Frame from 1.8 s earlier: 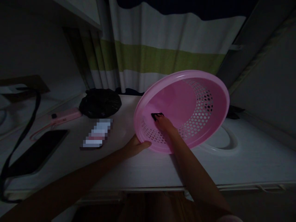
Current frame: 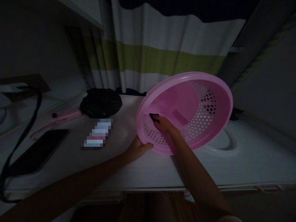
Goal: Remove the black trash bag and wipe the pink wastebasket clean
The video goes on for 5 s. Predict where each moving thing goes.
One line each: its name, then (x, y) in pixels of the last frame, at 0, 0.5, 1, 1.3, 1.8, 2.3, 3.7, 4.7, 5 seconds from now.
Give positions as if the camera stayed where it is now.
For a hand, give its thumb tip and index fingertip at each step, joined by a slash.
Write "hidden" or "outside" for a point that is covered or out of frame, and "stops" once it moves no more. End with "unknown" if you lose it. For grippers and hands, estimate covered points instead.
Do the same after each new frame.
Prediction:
pink plastic wastebasket: (183, 112) (183, 111) (190, 115) (189, 114) (188, 114) (185, 112) (186, 112) (180, 115) (177, 114)
left hand: (154, 145)/(155, 133) (153, 144)/(155, 133) (156, 150)/(159, 140) (155, 148)/(158, 142) (155, 148)/(158, 135) (154, 147)/(157, 140) (154, 145)/(157, 141) (151, 141)/(155, 133) (148, 137)/(151, 128)
right hand: (155, 122)/(152, 116) (153, 125)/(150, 122) (153, 120)/(147, 113) (156, 119)/(156, 117) (156, 123)/(150, 119) (153, 117)/(149, 111) (155, 115)/(156, 113) (158, 123)/(150, 116) (158, 124)/(153, 118)

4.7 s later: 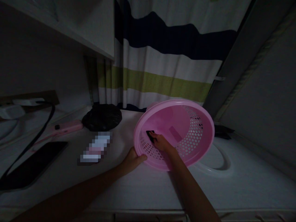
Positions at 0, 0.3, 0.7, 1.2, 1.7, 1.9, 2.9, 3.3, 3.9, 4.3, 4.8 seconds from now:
pink plastic wastebasket: (173, 133) (171, 131) (172, 132) (166, 131) (168, 131) (168, 131) (170, 131) (171, 130) (171, 130) (176, 130) (174, 129)
small black wiping cloth: (151, 135) (153, 137) (154, 135) (152, 138) (150, 133) (150, 131) (157, 137) (154, 129) (153, 136) (158, 135) (152, 137)
left hand: (147, 157)/(151, 149) (144, 153)/(147, 143) (146, 155)/(146, 141) (138, 150)/(138, 136) (139, 152)/(139, 136) (139, 152)/(140, 137) (138, 151)/(139, 135) (137, 151)/(140, 132) (141, 146)/(140, 135) (146, 148)/(144, 137) (141, 148)/(141, 137)
right hand: (154, 140)/(147, 132) (155, 140)/(151, 134) (155, 139)/(152, 134) (155, 141)/(150, 138) unknown

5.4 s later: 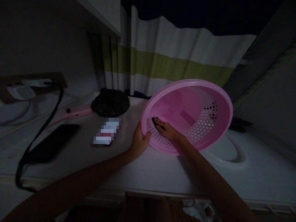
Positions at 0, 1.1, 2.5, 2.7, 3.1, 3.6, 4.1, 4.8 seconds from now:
pink plastic wastebasket: (186, 115) (183, 114) (190, 116) stops
small black wiping cloth: (156, 122) (154, 120) (155, 116) (156, 115) (157, 119) (156, 116) (157, 115) (154, 117)
left hand: (150, 131)/(148, 121) (154, 140)/(154, 129) (157, 143)/(158, 134) (157, 144)/(159, 135) (157, 143)/(158, 134) (157, 144)/(159, 137) (158, 145)/(160, 136) (156, 143)/(156, 138)
right hand: (156, 126)/(153, 118) (155, 122)/(152, 116) (155, 116)/(152, 113) (156, 115)/(153, 112) (158, 120)/(158, 121) (155, 115)/(154, 114) (157, 114)/(159, 116) (153, 118)/(149, 114)

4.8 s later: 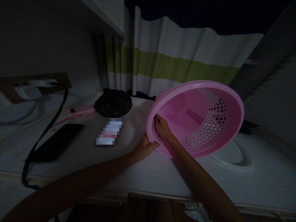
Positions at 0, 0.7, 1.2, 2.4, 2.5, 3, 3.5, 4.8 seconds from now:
small black wiping cloth: (156, 118) (162, 118) (161, 123) (159, 120) (161, 121) (158, 122) (158, 115) (158, 115)
left hand: (159, 144)/(159, 139) (163, 143)/(162, 137) (153, 125)/(155, 125) (155, 139)/(157, 133) (156, 139)/(158, 132) (155, 139)/(156, 133) (156, 140)/(156, 131) (157, 143)/(157, 134)
right hand: (156, 119)/(152, 114) (162, 121)/(161, 120) (162, 128)/(159, 122) (160, 125)/(158, 119) (161, 125)/(160, 121) (160, 128)/(155, 121) (160, 120)/(157, 115) (157, 117)/(152, 111)

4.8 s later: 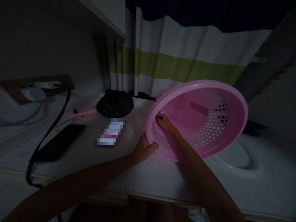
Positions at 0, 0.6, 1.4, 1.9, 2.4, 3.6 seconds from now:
small black wiping cloth: (159, 115) (161, 119) (162, 119) (163, 120) (161, 117) (163, 123)
left hand: (158, 144)/(158, 135) (159, 144)/(159, 132) (159, 147)/(160, 136) (159, 146)/(161, 138) (160, 147)/(160, 140) (163, 149)/(163, 133)
right hand: (158, 118)/(153, 112) (163, 124)/(160, 118) unknown

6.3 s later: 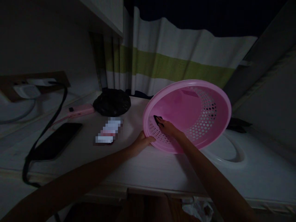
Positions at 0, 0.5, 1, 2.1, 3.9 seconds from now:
pink plastic wastebasket: (187, 115) (192, 116) (190, 117) (194, 118) (180, 114)
small black wiping cloth: (158, 120) (162, 116) (160, 122) (160, 117) (163, 121)
left hand: (156, 140)/(159, 133) (157, 141)/(159, 134) (156, 140)/(159, 134) (160, 143)/(160, 142) (150, 124)/(149, 120)
right hand: (159, 124)/(156, 117) (162, 118)/(161, 116) (160, 125)/(159, 124) (159, 115)/(162, 117) (163, 122)/(166, 116)

